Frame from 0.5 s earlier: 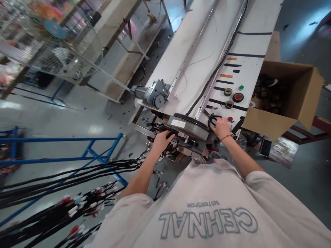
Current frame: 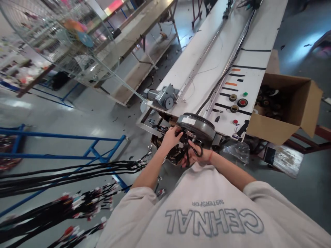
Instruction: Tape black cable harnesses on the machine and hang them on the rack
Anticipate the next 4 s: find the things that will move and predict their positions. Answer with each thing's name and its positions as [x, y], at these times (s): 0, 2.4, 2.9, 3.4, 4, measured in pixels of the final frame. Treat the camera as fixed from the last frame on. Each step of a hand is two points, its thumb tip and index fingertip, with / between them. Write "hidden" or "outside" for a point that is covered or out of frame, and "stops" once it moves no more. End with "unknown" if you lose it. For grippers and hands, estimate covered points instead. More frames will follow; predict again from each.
black cable harness: [203, 107] [186, 145] [183, 161] [190, 148] [197, 136]
black-handled scissors: [195, 148] [224, 124] stops
dark grey sliding clamp lever: [251, 3] [251, 3] [251, 3] [212, 93] [212, 90]
left hand: [181, 132]/[180, 131] [183, 148]/[186, 149] [171, 162]/[178, 171] [188, 146]/[191, 156] [199, 134]/[201, 135]
right hand: [187, 139]/[188, 159] [172, 162]/[175, 165] unknown

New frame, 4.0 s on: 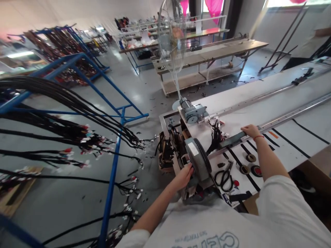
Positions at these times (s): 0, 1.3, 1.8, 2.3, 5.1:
black cable harness: [191, 168] [172, 175] [21, 202] hidden hidden
left hand: [194, 168]/[195, 170] [163, 180]/[160, 183] outside/[24, 210] outside [115, 163]/[125, 175]

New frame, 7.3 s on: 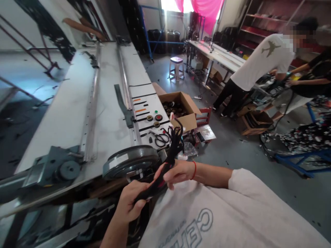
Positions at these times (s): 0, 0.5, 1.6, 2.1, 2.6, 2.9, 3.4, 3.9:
black cable harness with coloured connectors: [161, 176] [151, 172] [153, 189] [159, 186] [163, 183] [156, 189] [151, 171] [162, 136]
left hand: [146, 200]/[149, 198] [143, 185]/[148, 195] [134, 188]/[154, 199] [128, 207]/[131, 231] [149, 188]/[154, 203] [132, 204]/[139, 219] [150, 181]/[161, 189] [163, 166]/[165, 167]
right hand: [163, 180]/[157, 182] [161, 162]/[168, 162] [153, 177]/[169, 182] [181, 168]/[184, 167] [168, 186]/[172, 182] [172, 183]/[174, 181] [177, 195]/[173, 191] [145, 126]/[150, 137]

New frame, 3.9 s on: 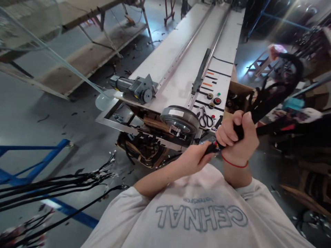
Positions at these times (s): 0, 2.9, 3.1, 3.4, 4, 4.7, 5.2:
black cable harness with coloured connectors: [241, 130] [165, 138] [169, 131] [168, 129] [167, 138] [173, 133] [171, 138]
left hand: [214, 153]/[210, 154] [158, 150]/[163, 156] [166, 132]/[167, 136] [163, 131]/[165, 133] [164, 141]/[168, 143] [172, 138]/[172, 136] [169, 142]/[173, 146]

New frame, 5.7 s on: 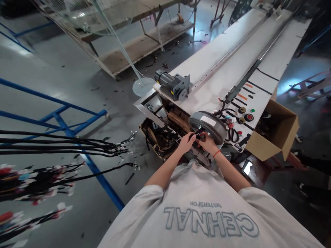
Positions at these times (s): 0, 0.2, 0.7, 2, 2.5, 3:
black cable harness with coloured connectors: [198, 135] [197, 135] [197, 136] [191, 135] [221, 118] [227, 124]
left hand: [196, 135]/[196, 136] [196, 134]/[195, 137] [194, 135]/[194, 138] [187, 138]/[189, 131] [196, 140]/[203, 115] [186, 130]/[217, 105]
right hand: [196, 139]/[199, 136] [196, 138]/[200, 138] [198, 138]/[199, 140] [195, 135]/[197, 140] [196, 141]/[193, 141] [208, 147]/[204, 147]

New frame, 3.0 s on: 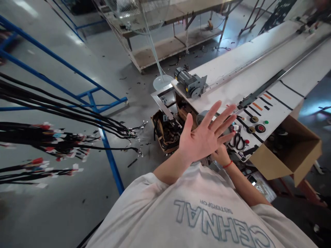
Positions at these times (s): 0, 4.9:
black cable harness with coloured connectors: [234, 128] [191, 145]
left hand: [191, 114]/[224, 99] [166, 171]/[165, 172]
right hand: [209, 147]/[206, 146] [247, 137]/[247, 133]

